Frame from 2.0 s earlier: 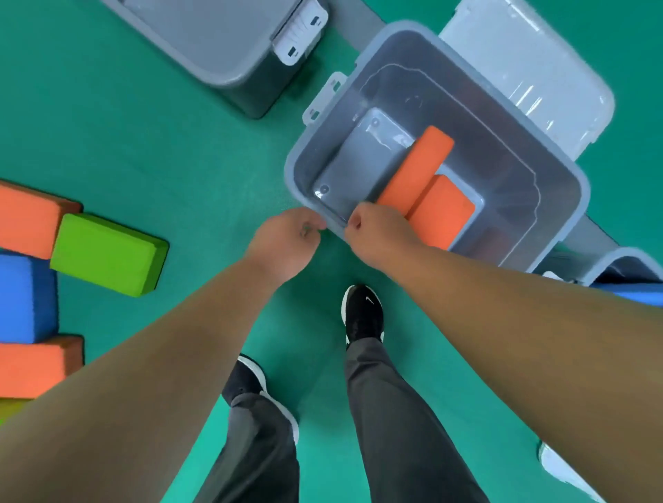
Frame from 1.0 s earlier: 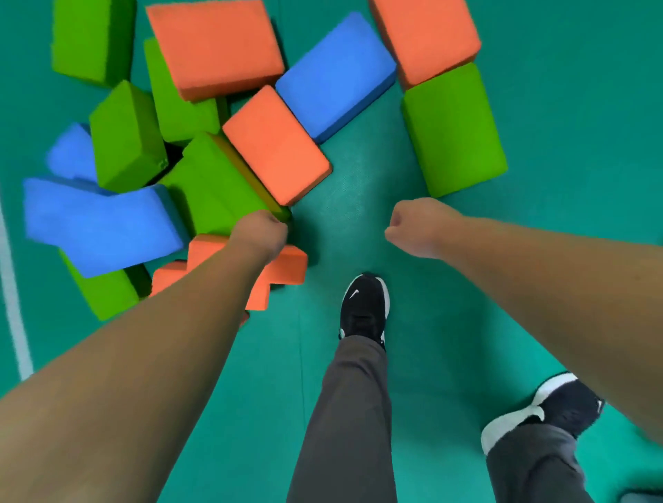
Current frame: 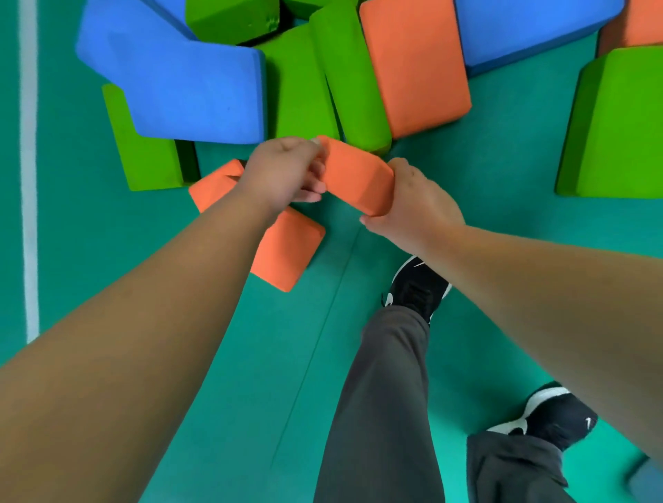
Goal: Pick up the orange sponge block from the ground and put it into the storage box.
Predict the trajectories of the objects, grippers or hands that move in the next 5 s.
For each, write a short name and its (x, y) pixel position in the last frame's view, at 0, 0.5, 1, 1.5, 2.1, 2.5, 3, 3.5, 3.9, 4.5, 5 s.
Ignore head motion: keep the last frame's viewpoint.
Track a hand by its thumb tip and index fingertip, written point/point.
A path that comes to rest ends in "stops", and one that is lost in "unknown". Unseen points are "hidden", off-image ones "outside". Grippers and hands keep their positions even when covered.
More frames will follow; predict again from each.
orange sponge block: (355, 176) (383, 215) (385, 218) (420, 240) outside outside outside outside stops
orange sponge block: (271, 236) (266, 243) (274, 239) (310, 283) (644, 281) outside outside outside stops
left hand: (316, 143)/(322, 163) (294, 246)/(245, 212) (313, 279)/(307, 213) (333, 288)/(317, 252) outside outside outside outside outside (328, 287)/(328, 297) (187, 222)/(197, 232)
right hand: (362, 220)/(390, 179) (399, 249)/(421, 215) (400, 253)/(423, 217) (445, 281)/(463, 238) outside outside outside outside outside (521, 274)/(522, 282) (233, 136)/(248, 127)

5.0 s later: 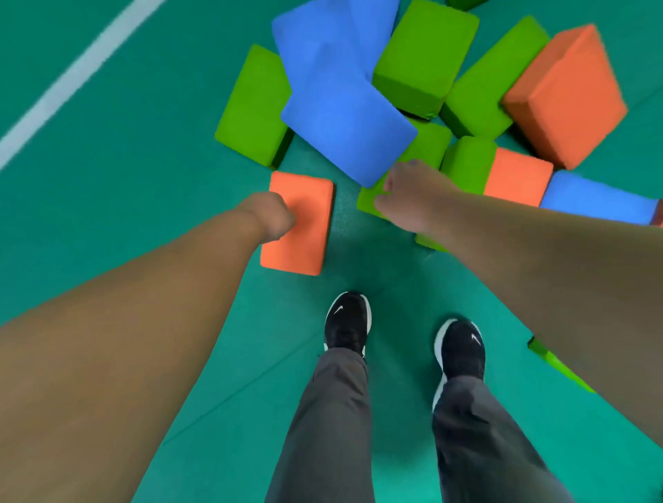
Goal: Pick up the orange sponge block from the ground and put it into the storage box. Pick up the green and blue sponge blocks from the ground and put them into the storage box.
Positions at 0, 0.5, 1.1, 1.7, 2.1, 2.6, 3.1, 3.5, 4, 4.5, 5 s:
orange sponge block: (298, 223) (298, 218) (316, 221) (355, 259) (402, 335) outside outside outside outside stops
blue sponge block: (349, 119) (343, 120) (339, 139) (442, 254) (480, 338) outside outside outside outside outside outside
left hand: (284, 219)/(282, 228) (294, 236)/(257, 226) (334, 234)/(285, 237) (380, 270)/(328, 241) (441, 366)/(396, 312) outside outside outside outside (615, 500)/(605, 488) (497, 338)/(469, 331)
right hand: (384, 194)/(393, 192) (351, 147)/(387, 102) (345, 173)/(382, 126) (458, 286)/(503, 269) (522, 405)/(555, 400) outside outside outside outside outside (557, 413)/(569, 432)

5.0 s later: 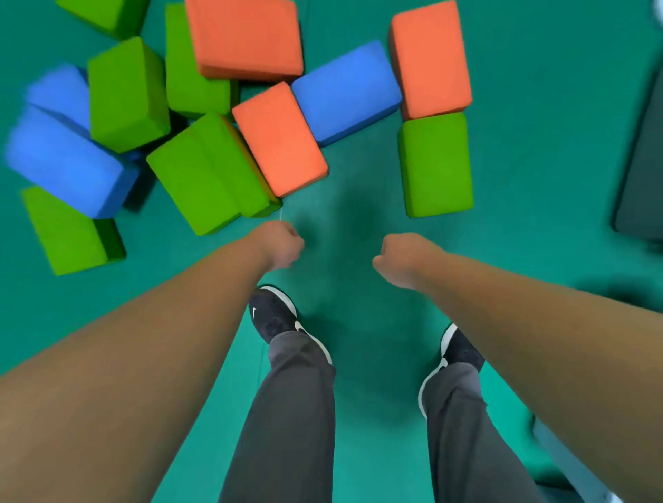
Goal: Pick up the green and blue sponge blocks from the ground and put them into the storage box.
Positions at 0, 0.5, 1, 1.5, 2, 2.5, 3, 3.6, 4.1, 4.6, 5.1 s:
green sponge block: (192, 181) (192, 181) (183, 179) (194, 221) (251, 238) (469, 255) outside outside outside outside outside
green sponge block: (238, 164) (238, 164) (232, 160) (255, 195) (330, 260) (536, 304) outside outside outside outside outside
left hand: (295, 246)/(293, 255) (171, 239)/(180, 243) (183, 216)/(176, 216) (188, 219)/(197, 237) (260, 243)/(235, 247) (482, 271)/(433, 250) outside outside outside outside/(649, 381) (452, 276)/(448, 283)
right hand: (387, 259)/(397, 267) (232, 206)/(243, 188) (219, 188)/(205, 129) (233, 201)/(228, 153) (318, 263)/(339, 213) (538, 309)/(580, 269) outside outside outside outside (519, 332)/(517, 315)

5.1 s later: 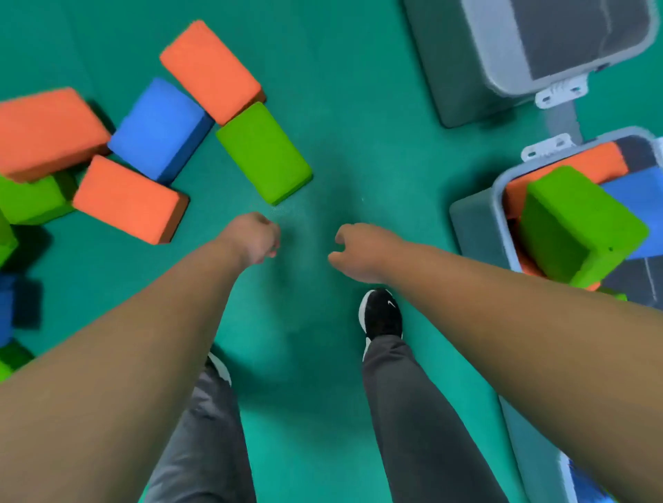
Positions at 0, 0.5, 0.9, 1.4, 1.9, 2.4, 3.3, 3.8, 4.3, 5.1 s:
blue sponge block: outside outside outside outside outside (35, 325) (393, 250) outside outside (641, 211)
green sponge block: outside outside outside outside outside (40, 265) (528, 236) outside outside outside
left hand: (271, 237)/(275, 244) (73, 307)/(81, 311) outside outside outside (19, 330)/(26, 357) (431, 247)/(401, 246) outside outside outside/(658, 238)
right hand: (332, 253)/(342, 240) (151, 277)/(158, 275) (80, 260)/(101, 249) outside outside (41, 270)/(42, 242) (551, 227)/(564, 203) outside outside outside

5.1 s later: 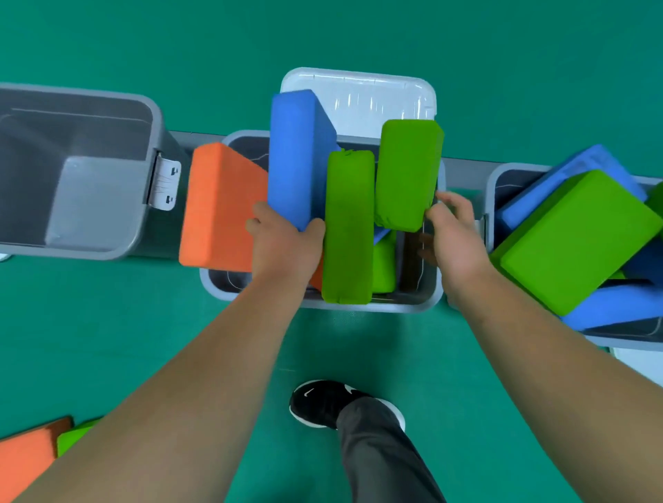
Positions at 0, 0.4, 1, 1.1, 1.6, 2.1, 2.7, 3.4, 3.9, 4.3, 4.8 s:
blue sponge block: (300, 159) (264, 184) (277, 201) stops
green sponge block: (408, 173) (370, 168) (341, 189) (341, 189) hidden hidden hidden hidden hidden hidden hidden
left hand: (313, 223)/(277, 216) (276, 245)/(242, 244) (214, 347)/(203, 337) (186, 381)/(177, 373) outside outside outside outside outside outside outside
right hand: (431, 211)/(432, 195) (398, 226)/(406, 194) (260, 298)/(252, 293) (214, 335)/(208, 333) outside outside outside outside outside outside outside

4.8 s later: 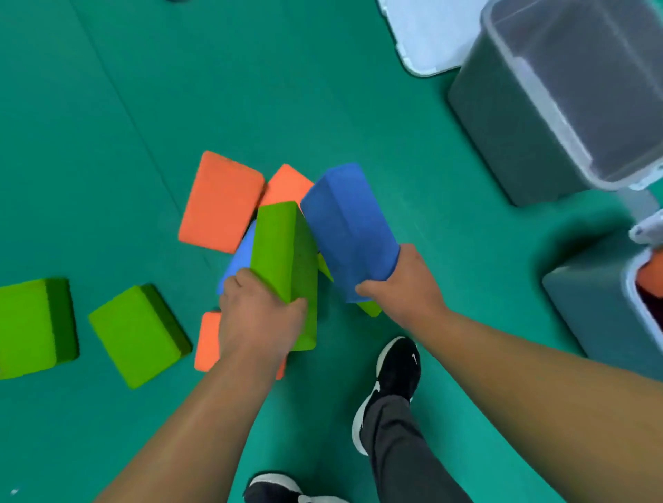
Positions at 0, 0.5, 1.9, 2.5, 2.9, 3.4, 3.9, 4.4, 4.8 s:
green sponge block: (285, 272) (471, 106) (552, 80) stops
blue sponge block: (349, 231) (583, 83) (647, 54) stops
blue sponge block: (239, 259) (239, 259) (239, 259) (239, 259) (271, 261) (274, 263) (288, 197) (393, 50) outside
orange sponge block: (287, 187) (287, 187) (287, 187) (287, 187) (297, 199) (295, 204) (338, 139) (493, 26) outside
left hand: (300, 299)/(258, 287) (502, 131)/(465, 98) (474, 81)/(484, 82) (271, 199)/(255, 199) (270, 244)/(232, 240) (280, 257)/(253, 240) (303, 181)/(268, 171) (434, 3)/(369, 27) outside
right hand: (361, 289)/(386, 267) (560, 146)/(596, 139) (556, 105)/(563, 99) (353, 177)/(361, 167) (311, 206)/(326, 173) (301, 210)/(315, 176) (339, 152)/(364, 128) (497, 34)/(532, 22) outside

